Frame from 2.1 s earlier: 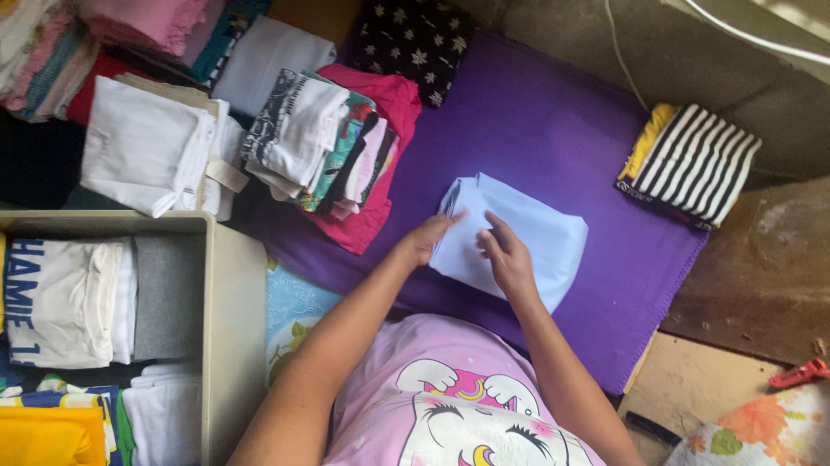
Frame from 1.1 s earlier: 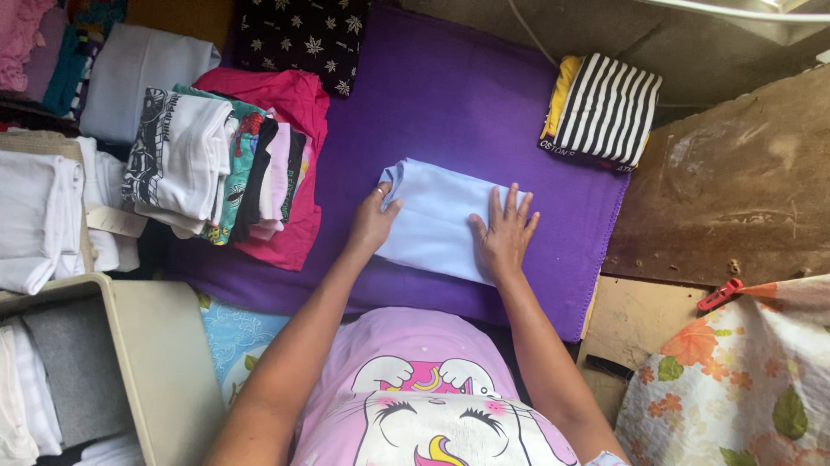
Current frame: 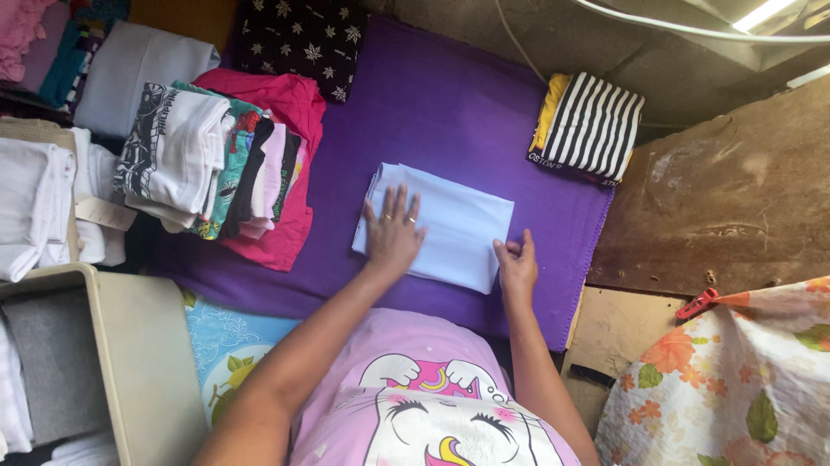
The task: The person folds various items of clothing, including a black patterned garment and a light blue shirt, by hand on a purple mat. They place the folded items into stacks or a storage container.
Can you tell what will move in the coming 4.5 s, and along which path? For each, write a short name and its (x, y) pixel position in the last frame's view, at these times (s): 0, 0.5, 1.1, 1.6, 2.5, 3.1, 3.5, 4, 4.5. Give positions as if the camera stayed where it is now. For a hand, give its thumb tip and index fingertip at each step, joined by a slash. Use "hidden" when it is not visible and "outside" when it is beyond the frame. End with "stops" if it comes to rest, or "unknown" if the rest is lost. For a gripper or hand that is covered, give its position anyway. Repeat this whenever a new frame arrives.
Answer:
light blue shirt: (434, 227) (436, 233) (425, 232) (427, 235) (428, 244) outside (309, 24) (286, 6) (300, 12)
left hand: (429, 229)/(418, 193) (448, 250)/(458, 233) (400, 249)/(397, 242) (392, 249)/(379, 237) (416, 242)/(412, 204) (376, 223)/(363, 200) stops
right hand: (496, 244)/(526, 232) (469, 247)/(478, 224) (425, 236)/(414, 215) (401, 238)/(399, 204) (454, 210)/(416, 177) outside (343, 12)/outside (314, 3)/outside (186, 56)/(180, 50)

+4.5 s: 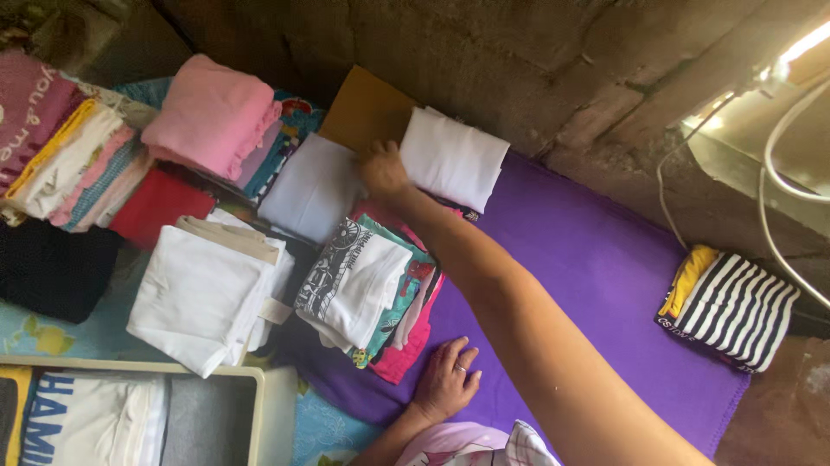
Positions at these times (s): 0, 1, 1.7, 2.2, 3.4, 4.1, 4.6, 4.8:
light blue collared shirt: (313, 186) (601, 425) (595, 427) outside (597, 437) (603, 428) (592, 437) (605, 436)
left hand: (477, 373)/(473, 349) (468, 374)/(462, 357) (546, 347)/(540, 334) outside/(662, 407) (667, 422)/(678, 423) (557, 448)/(542, 411) (553, 279)/(537, 252) (531, 250)/(527, 245)
right hand: (358, 168)/(355, 160) (603, 379)/(611, 379) (688, 443)/(676, 422) outside (723, 413)/(774, 420) (734, 460)/(739, 459) (702, 453)/(699, 441) outside

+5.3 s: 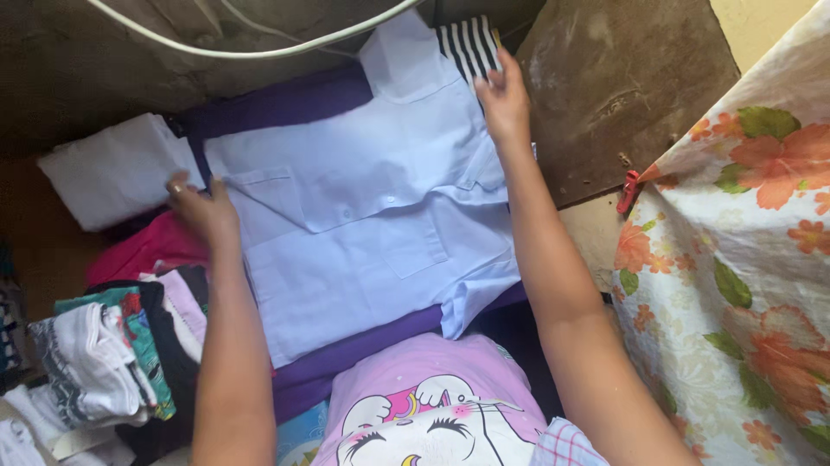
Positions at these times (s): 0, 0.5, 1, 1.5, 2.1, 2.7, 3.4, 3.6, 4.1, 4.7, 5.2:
light blue collared shirt: (376, 207) (364, 211) (387, 212) (388, 227) (390, 222) (380, 233) (387, 234) (386, 233) (391, 232) (392, 222) (378, 221)
left hand: (214, 180)/(188, 175) (264, 275)/(235, 261) (283, 268)/(264, 271) (288, 278)/(266, 260) (258, 210)/(249, 209) (282, 309)/(274, 298) (316, 272)/(307, 252) (307, 271)/(299, 256) (284, 266)/(271, 264) (261, 213)/(234, 211) (308, 257)/(301, 238)
right hand: (479, 85)/(500, 58) (488, 221)/(507, 175) (497, 210)/(516, 214) (511, 230)/(521, 208) (487, 218)/(490, 195) (533, 213)/(536, 208) (442, 234)/(440, 217) (442, 230)/(444, 222) (433, 226)/(446, 219) (477, 143)/(485, 130) (449, 206)/(449, 192)

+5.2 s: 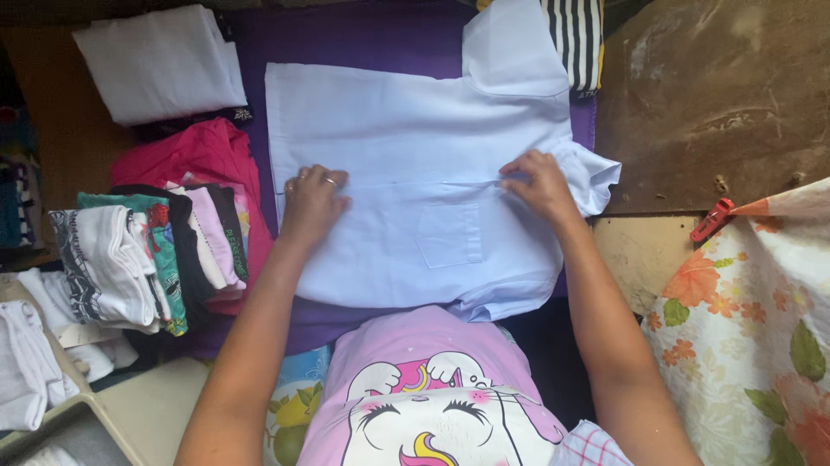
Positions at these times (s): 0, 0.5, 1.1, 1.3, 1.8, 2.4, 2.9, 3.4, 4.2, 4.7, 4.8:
light blue collared shirt: (425, 184) (428, 184) (436, 184) (433, 186) (425, 180) (440, 164) (448, 161) (430, 157) stops
left hand: (346, 203)/(345, 181) (343, 198)/(341, 192) (321, 181)/(309, 181) (319, 184)/(306, 176) (351, 305)/(354, 282) (298, 204)/(289, 187) (310, 201)/(298, 198) (381, 232)/(366, 198) (364, 203)/(339, 168) (456, 168)/(457, 170) (466, 154)/(469, 163)
right hand: (501, 187)/(505, 173) (500, 196)/(506, 187) (512, 191)/(523, 183) (513, 193)/(525, 185) (521, 328)/(504, 296) (563, 178)/(567, 166) (548, 214)/(572, 195) (470, 247)/(493, 208) (481, 198)/(497, 156) (534, 142)/(550, 112) (538, 145)/(544, 118)

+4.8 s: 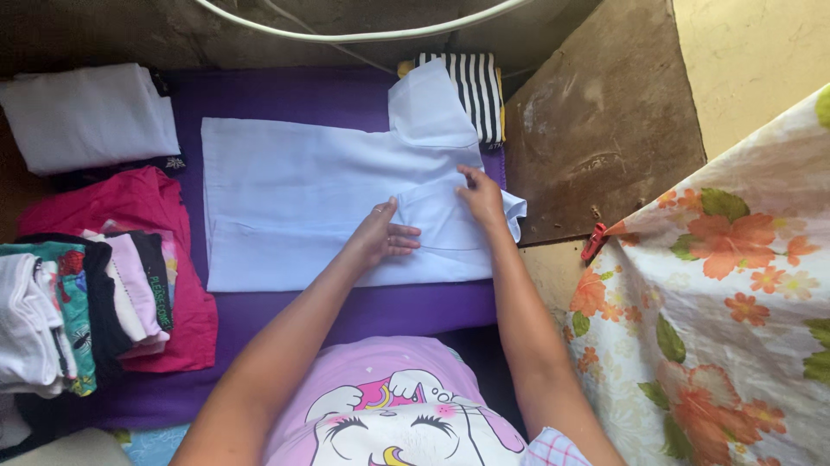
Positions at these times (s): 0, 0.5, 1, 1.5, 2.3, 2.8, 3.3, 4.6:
light blue collared shirt: (359, 205) (358, 203) (353, 206) (346, 211) (347, 223) (342, 226) (336, 227) (346, 219)
left hand: (392, 199)/(395, 206) (411, 231)/(414, 238) (213, 248)/(196, 236) (216, 243)/(193, 228) (272, 222)/(250, 195) (266, 223)/(245, 198) (264, 224)/(242, 198) (265, 215)/(244, 188)
right hand: (455, 188)/(459, 165) (472, 244)/(467, 234) (483, 266)/(512, 251) (477, 264)/(512, 235) (474, 207)/(496, 197) (473, 212)/(478, 204) (453, 241)/(454, 236) (452, 237)/(452, 231)

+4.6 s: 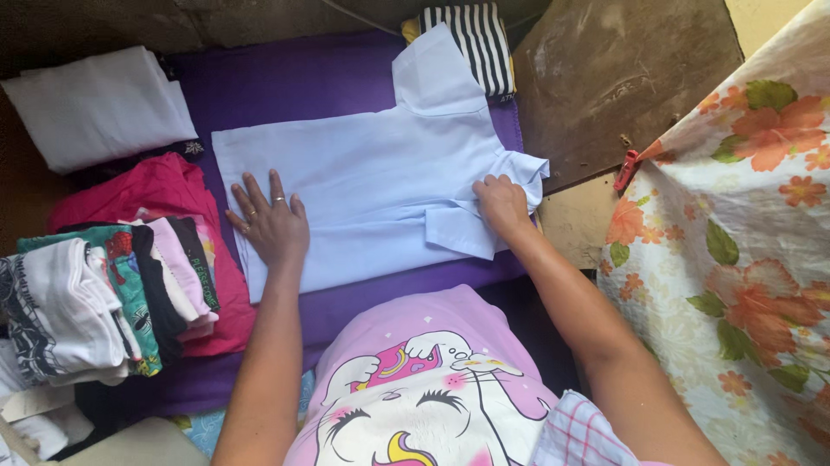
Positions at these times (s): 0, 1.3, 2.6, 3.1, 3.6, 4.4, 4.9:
light blue collared shirt: (373, 190) (389, 181) (402, 188) (402, 188) (402, 188) (401, 191) (412, 206)
left hand: (295, 198)/(271, 173) (284, 197)/(262, 170) (287, 198)/(265, 172) (283, 197)/(257, 174) (292, 167)/(271, 135) (231, 137)/(235, 111) (244, 207)/(251, 196)
right hand: (481, 198)/(480, 191) (463, 226)/(478, 210) (475, 217)/(486, 204) (424, 217)/(432, 184) (400, 179)/(401, 140) (441, 87)/(452, 78) (479, 162)/(483, 157)

